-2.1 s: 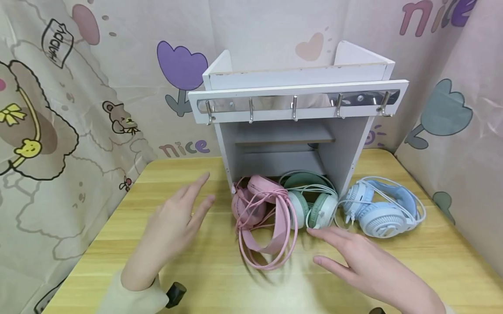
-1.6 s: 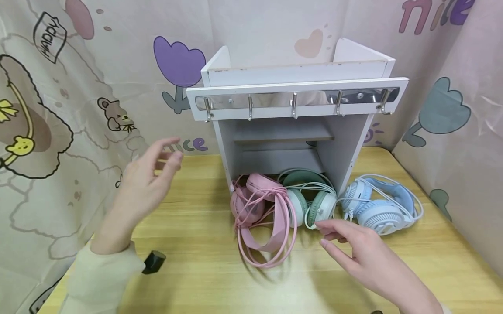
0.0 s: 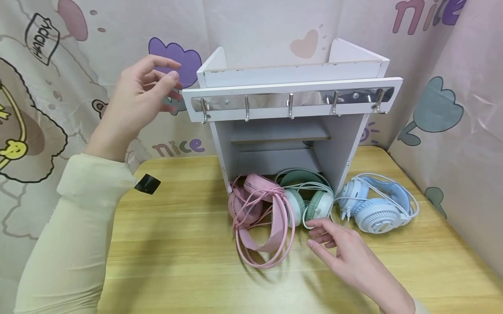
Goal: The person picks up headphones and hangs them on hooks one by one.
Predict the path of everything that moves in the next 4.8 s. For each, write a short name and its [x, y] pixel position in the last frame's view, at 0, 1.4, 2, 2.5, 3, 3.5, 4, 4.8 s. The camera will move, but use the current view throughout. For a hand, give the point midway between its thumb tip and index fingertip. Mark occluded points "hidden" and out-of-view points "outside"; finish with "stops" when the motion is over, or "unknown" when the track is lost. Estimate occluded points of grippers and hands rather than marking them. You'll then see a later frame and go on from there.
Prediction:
left hand: [172, 70] [193, 70] stops
right hand: [301, 236] [295, 242] [288, 245] [281, 247] [277, 250] [276, 252] [281, 250] [291, 232]

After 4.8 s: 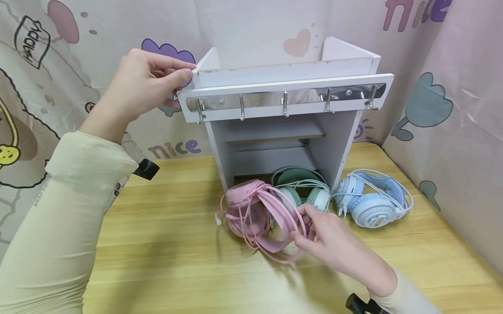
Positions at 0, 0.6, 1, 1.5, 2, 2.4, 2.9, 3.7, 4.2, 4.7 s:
right hand: [289, 229] [286, 214] [287, 214] [289, 216] [284, 205] [277, 198] [279, 195] [274, 194] [256, 187] [250, 178]

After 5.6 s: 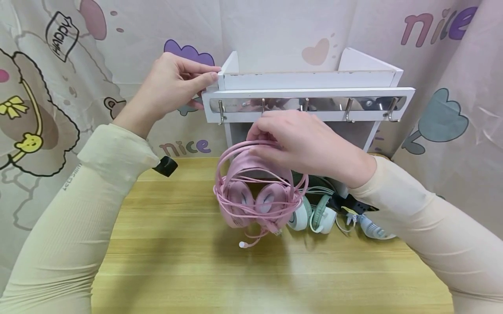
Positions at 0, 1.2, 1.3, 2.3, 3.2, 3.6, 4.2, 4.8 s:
pink headphones: [260, 186] [246, 165] [245, 165] stops
right hand: [248, 147] [228, 119] [227, 119] [223, 127] [237, 125] [264, 128] [297, 139] [313, 150]

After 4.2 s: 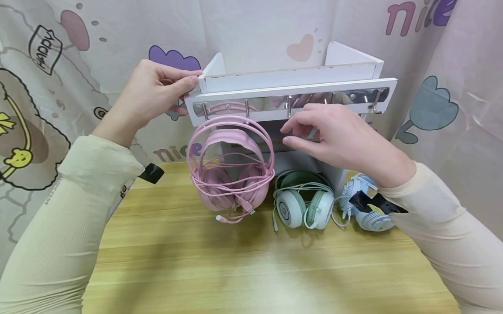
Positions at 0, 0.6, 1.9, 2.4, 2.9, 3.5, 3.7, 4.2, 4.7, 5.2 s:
right hand: [282, 137] [299, 147] [311, 156] [304, 161] [296, 163] [293, 164] [292, 165] [293, 168] stops

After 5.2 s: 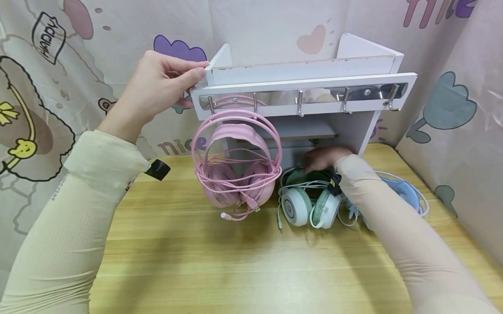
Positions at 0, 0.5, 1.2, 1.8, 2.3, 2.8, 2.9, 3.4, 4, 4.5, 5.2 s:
green and white headphones: [310, 197] [310, 197] [310, 197] [307, 202] [306, 207] [306, 207] [306, 209] [304, 214] [303, 219] [303, 220] [306, 224]
right hand: [300, 167] [301, 167] [302, 166] [301, 173] [303, 174] [311, 181] [310, 180] [301, 176] [300, 178] [300, 170] [300, 170]

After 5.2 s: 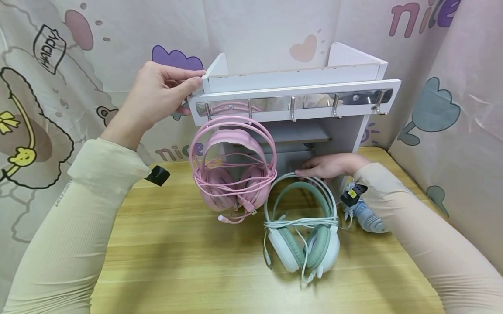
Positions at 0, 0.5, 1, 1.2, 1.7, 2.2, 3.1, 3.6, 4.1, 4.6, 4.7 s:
green and white headphones: [302, 224] [303, 225] [305, 227] [306, 227] [308, 228] [310, 227] [312, 223] [314, 220] [316, 207] [322, 197] [323, 196]
right hand: [295, 172] [298, 176] [305, 182] [306, 183] [308, 182] [311, 181] [312, 180] [314, 181] [319, 174] [327, 162] [330, 160]

